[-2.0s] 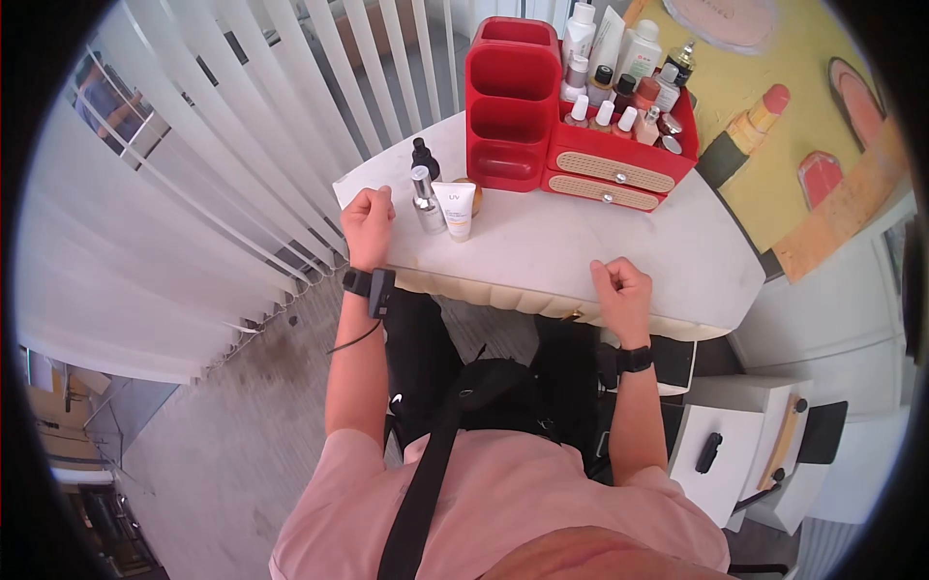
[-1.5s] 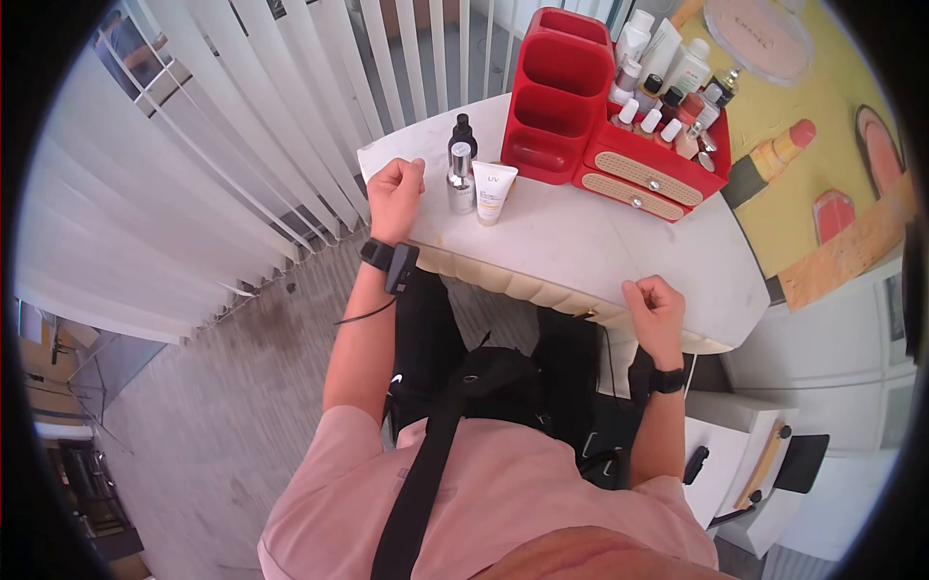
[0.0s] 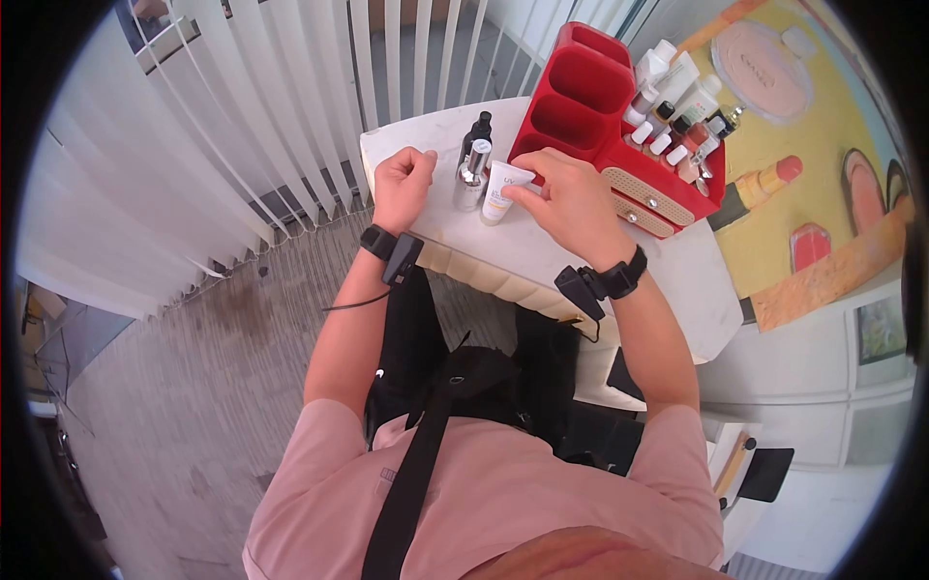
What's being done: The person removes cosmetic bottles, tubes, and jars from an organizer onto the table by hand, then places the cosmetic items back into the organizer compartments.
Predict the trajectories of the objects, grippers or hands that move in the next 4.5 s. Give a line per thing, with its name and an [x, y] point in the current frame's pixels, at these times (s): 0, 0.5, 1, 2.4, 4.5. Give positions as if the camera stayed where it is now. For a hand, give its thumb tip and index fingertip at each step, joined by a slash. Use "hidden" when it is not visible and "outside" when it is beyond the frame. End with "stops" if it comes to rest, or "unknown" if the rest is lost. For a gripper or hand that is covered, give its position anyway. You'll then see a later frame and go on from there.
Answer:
white sunscreen tube: [502, 191] [511, 207] [595, 128] [553, 131] [563, 133]
right hand: [512, 192]/[520, 171] [530, 204]/[535, 201] [621, 132]/[623, 127] [564, 133]/[567, 126] [470, 162]/[492, 161]

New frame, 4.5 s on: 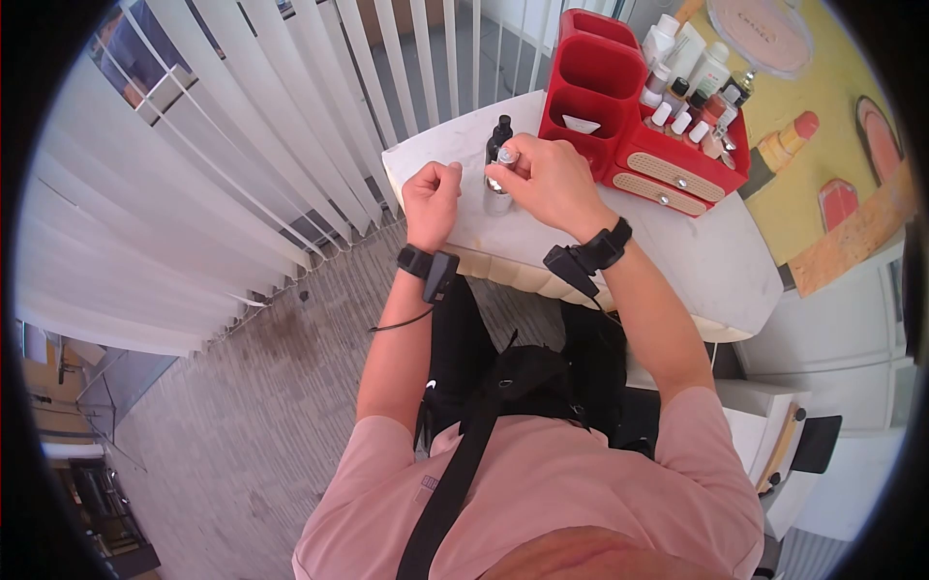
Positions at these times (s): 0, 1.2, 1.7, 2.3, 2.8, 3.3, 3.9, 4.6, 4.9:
silver serum bottle: [499, 183] [644, 65] [636, 64] [625, 82] [616, 86] [614, 89] [609, 88] [608, 89] [617, 86]
right hand: [494, 171]/[515, 166] [661, 62]/[668, 54] [645, 61]/[652, 53] [627, 75]/[638, 73] [621, 83]/[630, 83] [619, 87]/[630, 83] [619, 91]/[632, 88] [619, 90]/[631, 87] [614, 78]/[621, 72]

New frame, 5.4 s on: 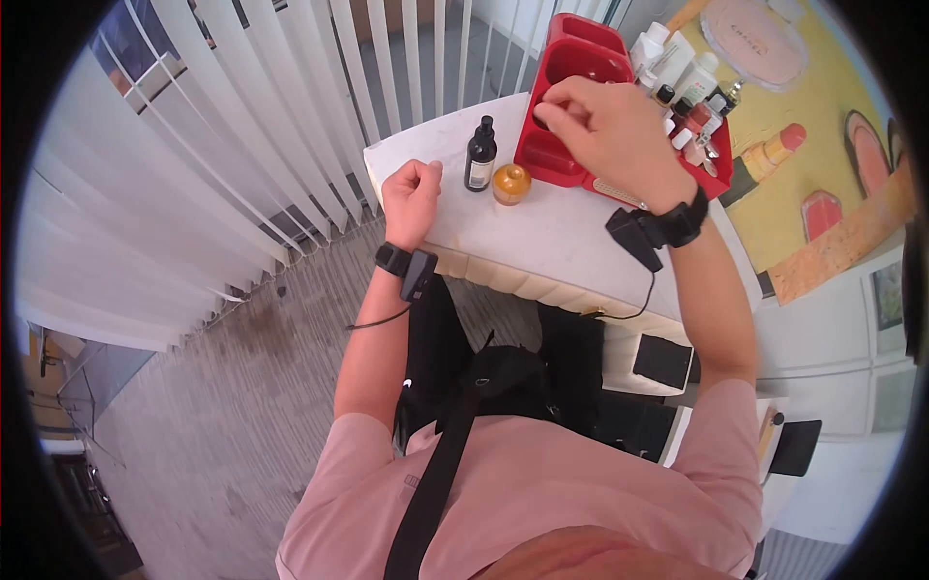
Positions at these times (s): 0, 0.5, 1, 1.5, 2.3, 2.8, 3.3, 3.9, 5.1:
black dropper bottle: [480, 157] [480, 157] [480, 160] [529, 104] [577, 73] [577, 76] [569, 76] stops
round amber jar: [509, 184] [509, 184] [509, 184] [509, 184] [509, 184] [509, 184] [509, 184] [509, 184] [548, 232]
right hand: [549, 111]/[556, 106] [476, 148]/[498, 123] [482, 146]/[497, 135] [547, 98]/[557, 87] [584, 69]/[598, 67] [567, 80]/[589, 79] [566, 82]/[582, 77] [525, 187]/[530, 160] [548, 246]/[548, 210]

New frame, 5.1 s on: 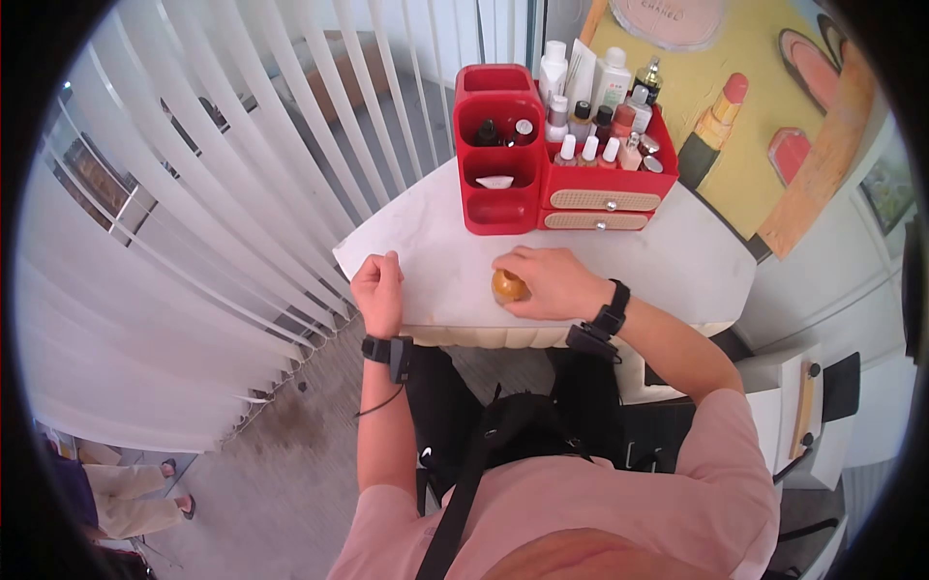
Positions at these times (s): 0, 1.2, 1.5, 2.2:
round amber jar: [509, 286] [488, 60] [486, 65] hidden
right hand: [512, 300]/[503, 265] [491, 73]/[511, 57] [492, 84]/[509, 68] [486, 88]/[504, 71]

